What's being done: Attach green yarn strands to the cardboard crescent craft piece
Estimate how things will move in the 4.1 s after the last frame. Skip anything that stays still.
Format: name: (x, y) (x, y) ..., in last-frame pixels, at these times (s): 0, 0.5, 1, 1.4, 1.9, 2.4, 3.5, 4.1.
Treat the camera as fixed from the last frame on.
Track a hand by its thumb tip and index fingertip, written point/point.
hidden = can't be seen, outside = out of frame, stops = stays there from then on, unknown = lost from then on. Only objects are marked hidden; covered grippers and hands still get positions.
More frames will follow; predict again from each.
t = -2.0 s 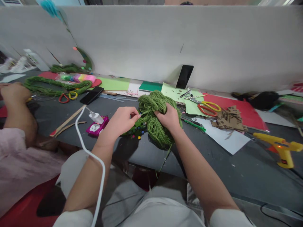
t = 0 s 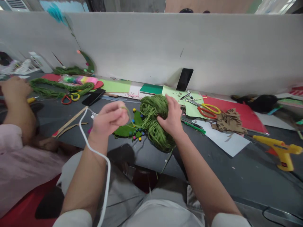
loose green yarn strand: (129, 115) (137, 119) (133, 119) (143, 133) (147, 137) (162, 169) (157, 142) (168, 157)
left hand: (122, 111)/(121, 119) (139, 111)/(141, 113) (120, 91)/(125, 109) (143, 114)/(137, 130) (154, 129)/(145, 135) (169, 171)/(166, 177) (156, 110)/(155, 116) (166, 160)/(171, 171)
right hand: (160, 116)/(164, 97) (152, 116)/(148, 121) (142, 140)/(143, 141) (152, 139)/(148, 143) (159, 161)/(150, 163) (155, 116)/(147, 123) (172, 162)/(168, 163) (168, 118)/(169, 127)

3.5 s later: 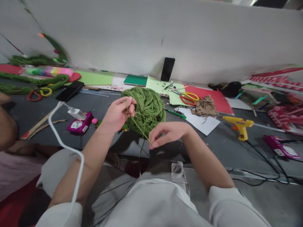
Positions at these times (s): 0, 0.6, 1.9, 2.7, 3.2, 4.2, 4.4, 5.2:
loose green yarn strand: (139, 129) (149, 142) (139, 126) (152, 161) (136, 142) (149, 148) (161, 158) (153, 165)
left hand: (135, 99)/(136, 105) (148, 145)/(152, 153) (143, 118)/(144, 123) (150, 190)/(151, 204) (135, 153)/(135, 161) (147, 157)/(160, 161) (154, 167)/(163, 177) (167, 181)/(148, 173)
right hand: (153, 145)/(151, 147) (148, 106)/(150, 115) (149, 121)/(142, 128) (147, 105)/(147, 102) (142, 136)/(135, 138) (150, 113)/(148, 128) (145, 114)/(140, 125) (139, 125)/(142, 133)

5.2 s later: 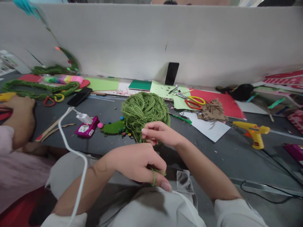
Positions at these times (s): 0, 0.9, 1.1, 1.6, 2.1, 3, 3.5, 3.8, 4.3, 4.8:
large green yarn bundle: (146, 114) (146, 114) (146, 114) (146, 114) (146, 114) (146, 114) (150, 109) (156, 107) (153, 116) (150, 116)
loose green yarn strand: (155, 173) (142, 128) (135, 128) (155, 145) (150, 135) (154, 200) (146, 178) (134, 181) (113, 135) (104, 129)
left hand: (170, 192)/(150, 182) (147, 111)/(144, 120) (143, 116)/(138, 127) (162, 139)/(157, 151) (153, 116)/(153, 125) (154, 205)/(149, 215) outside unknown
right hand: (142, 131)/(146, 138) (151, 143)/(148, 152) (150, 118)/(144, 136) (159, 114)/(157, 120) (160, 164)/(157, 167) (158, 110)/(148, 109) (164, 98)/(165, 98) (174, 94)/(175, 94) (177, 98)/(179, 102) (151, 129)/(156, 102)

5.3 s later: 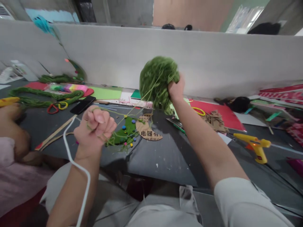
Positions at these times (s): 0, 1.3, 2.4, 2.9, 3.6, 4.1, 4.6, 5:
large green yarn bundle: (159, 82) (149, 98) stops
loose green yarn strand: (116, 136) (137, 144) (142, 149) (135, 140) (135, 139) (135, 140) (133, 143) (138, 146)
left hand: (92, 115)/(102, 123) (147, 138)/(154, 143) (145, 153)/(155, 170) (143, 119)/(142, 118) (140, 119)/(141, 119) (136, 114)/(137, 117) (111, 104)/(110, 106) (105, 99)/(118, 105)
right hand: (170, 80)/(168, 73) (150, 110)/(151, 114) (144, 114)/(147, 121) (145, 113)/(146, 116) (146, 119)/(154, 123) (131, 132)/(132, 131) (175, 97)/(179, 112) (157, 109)/(153, 122)

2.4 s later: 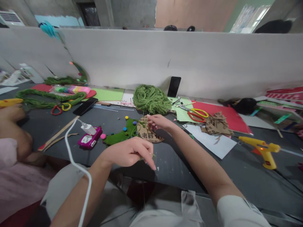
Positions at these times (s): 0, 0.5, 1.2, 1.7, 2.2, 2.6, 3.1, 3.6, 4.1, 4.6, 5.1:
loose green yarn strand: (143, 151) (136, 142) (135, 141) (135, 142) (133, 145) (139, 149) (144, 154) (142, 150) (141, 149) (144, 149) (143, 152)
left hand: (146, 156)/(155, 174) (144, 121)/(143, 119) (141, 120)/(142, 121) (137, 116)/(138, 119) (111, 105)/(111, 108) (105, 101)/(118, 106) (155, 156)/(167, 158) (140, 143)/(149, 143) (140, 135)/(146, 138) (131, 135)/(142, 134) (137, 140)/(148, 131)
right hand: (145, 116)/(148, 122) (146, 114)/(147, 118) (148, 120)/(155, 125) (131, 134)/(133, 133) (176, 99)/(181, 114) (158, 110)/(154, 124) (151, 112)/(149, 115) (154, 117)/(158, 123) (157, 115)/(160, 121) (164, 105)/(165, 119) (162, 164)/(172, 172)

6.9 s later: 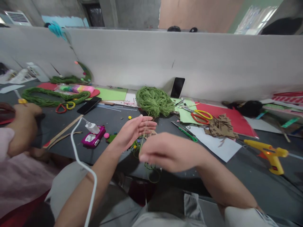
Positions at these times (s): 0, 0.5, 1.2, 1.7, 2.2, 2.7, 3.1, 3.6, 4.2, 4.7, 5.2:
loose green yarn strand: (151, 165) (149, 160) (152, 160) (153, 161) (153, 161) (152, 159) (161, 129) (178, 137) (183, 125) (230, 123) (190, 146)
left hand: (144, 117)/(152, 120) (141, 116)/(143, 117) (137, 117)/(139, 119) (144, 135)/(144, 134) (142, 130)/(142, 132) (139, 123)/(141, 114) (131, 122)/(131, 115) (157, 147)/(163, 140) (155, 117)/(153, 113) (156, 100)/(158, 98) (162, 106)/(161, 104)
right hand: (145, 160)/(150, 167) (158, 215)/(166, 212) (146, 133)/(145, 131) (161, 136)/(160, 137) (159, 135)/(157, 133) (144, 159)/(145, 148) (170, 130)/(170, 131) (185, 131)/(180, 133) (187, 122)/(184, 120) (233, 111)/(233, 113) (180, 136)/(181, 137)

